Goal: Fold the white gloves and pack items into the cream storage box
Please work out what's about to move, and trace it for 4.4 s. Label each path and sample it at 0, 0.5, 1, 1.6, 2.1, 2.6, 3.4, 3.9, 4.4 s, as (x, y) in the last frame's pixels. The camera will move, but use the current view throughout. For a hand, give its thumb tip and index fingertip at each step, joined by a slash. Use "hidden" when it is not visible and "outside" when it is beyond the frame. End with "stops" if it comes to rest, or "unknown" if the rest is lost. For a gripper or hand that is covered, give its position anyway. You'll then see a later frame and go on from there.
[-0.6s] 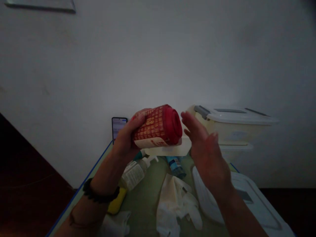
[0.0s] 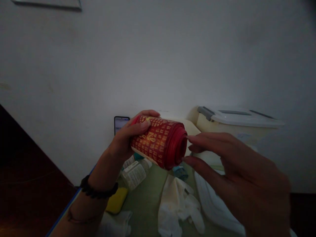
red roll of garbage bags: (158, 142) (157, 142) (156, 141) (193, 136) (184, 147) (184, 145) (181, 149) (185, 148) (185, 148)
left hand: (150, 125)/(157, 116) (150, 126)/(156, 116) (151, 124)/(155, 116) (182, 155)/(184, 117) (182, 168)/(174, 112) (179, 156)/(172, 114) (181, 160)/(170, 116) (187, 168)/(174, 119) (184, 159)/(173, 118)
right hand: (187, 156)/(188, 141) (184, 162)/(181, 150) (182, 158)/(177, 147) (185, 163)/(204, 109) (183, 168)/(185, 118) (181, 157)/(185, 119) (194, 151)/(178, 123) (206, 154)/(180, 122) (197, 158)/(183, 121)

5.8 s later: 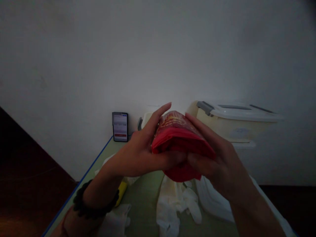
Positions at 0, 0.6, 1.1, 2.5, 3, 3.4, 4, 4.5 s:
red roll of garbage bags: (181, 144) (181, 143) (187, 144) (178, 140) (181, 137) (177, 139) (179, 141) (177, 141)
left hand: (179, 159)/(169, 104) (183, 156)/(173, 105) (170, 147)/(168, 110) (168, 162)/(173, 107) (174, 160)/(170, 114) (171, 156)/(171, 121) (170, 148)/(173, 123) (158, 118)/(168, 121)
right hand: (180, 154)/(182, 115) (182, 153)/(184, 115) (195, 149)/(185, 118) (184, 153)/(184, 121) (184, 158)/(181, 124) (178, 154)/(180, 124) (176, 162)/(185, 124) (177, 158)/(178, 134)

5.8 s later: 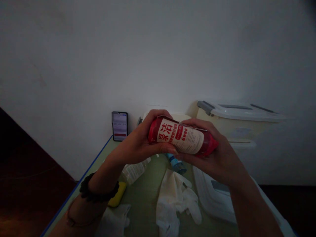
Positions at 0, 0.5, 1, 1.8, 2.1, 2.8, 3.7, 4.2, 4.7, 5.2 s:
red roll of garbage bags: (182, 137) (180, 135) (185, 119) (158, 127) stops
white rubber glove: (181, 192) (181, 192) (181, 192) (181, 192) (181, 192) (181, 192) (175, 192) (179, 182) (183, 166) (175, 173)
white rubber glove: (116, 221) (116, 221) (116, 221) (116, 221) (116, 221) (116, 221) (120, 230) (152, 206) (150, 208) (144, 220)
left hand: (173, 154)/(172, 122) (158, 126)/(166, 117) (148, 127)/(147, 122) (149, 134)/(149, 132) (149, 134)/(151, 133) (152, 138)/(150, 136) (109, 228)/(130, 216) (157, 192)/(161, 183) (155, 189)/(160, 185) (147, 201)/(156, 194)
right hand: (176, 157)/(182, 125) (180, 146)/(183, 125) (185, 123)/(190, 114) (163, 131)/(159, 126) (161, 126)/(160, 123) (188, 119)/(185, 115) (177, 197)/(170, 189) (182, 168)/(181, 171) (196, 160)/(195, 168) (186, 180)/(182, 171)

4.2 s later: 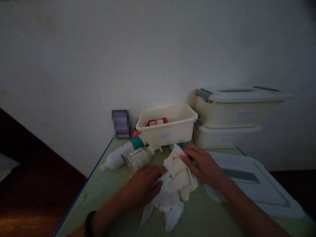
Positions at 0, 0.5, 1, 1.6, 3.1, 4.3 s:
white rubber glove: (180, 170) (183, 155) (176, 162) (164, 162) (164, 177) (160, 160)
white rubber glove: (156, 194) (153, 196) (148, 206) (149, 212) (147, 209) (149, 203)
left hand: (160, 181)/(164, 173) (158, 178)/(163, 175) (151, 190)/(159, 184) (158, 194)/(162, 193) (158, 184)/(160, 186) (154, 171)/(151, 162)
right hand: (182, 157)/(182, 160) (196, 148)/(196, 156) (188, 169)/(182, 159) (172, 177)/(169, 171) (163, 180)/(172, 180) (170, 165)/(172, 149)

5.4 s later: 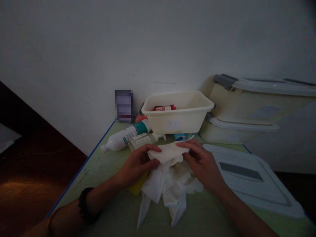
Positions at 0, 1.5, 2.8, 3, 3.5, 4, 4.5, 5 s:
white rubber glove: (168, 155) (166, 166) (167, 174) stops
left hand: (162, 162)/(159, 154) (157, 153)/(154, 151) (164, 169)/(160, 144) (165, 168)/(163, 146) (165, 163)/(160, 162) (163, 158)/(159, 157) (163, 158)/(160, 158) (164, 160)/(160, 159)
right hand: (182, 153)/(175, 146) (175, 155)/(174, 156) (177, 158)/(169, 164) (176, 159)/(170, 166) (174, 158)/(168, 158) stops

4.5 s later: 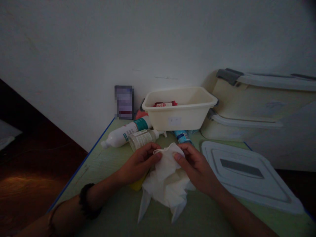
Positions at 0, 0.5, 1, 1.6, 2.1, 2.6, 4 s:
white rubber glove: (166, 169) (167, 170) (167, 170) (167, 170) (167, 169) (166, 170) (169, 128)
left hand: (164, 154)/(161, 155) (165, 157)/(161, 155) (164, 155)/(161, 158) (163, 152)/(160, 159) (161, 151)/(158, 154) (161, 150)/(158, 151) (173, 98)/(170, 100)
right hand: (174, 155)/(171, 154) (174, 156)/(172, 154) (173, 156)/(172, 155) (174, 155)/(171, 154) (175, 154)/(173, 153) (175, 157)/(176, 157) (188, 112)/(185, 105)

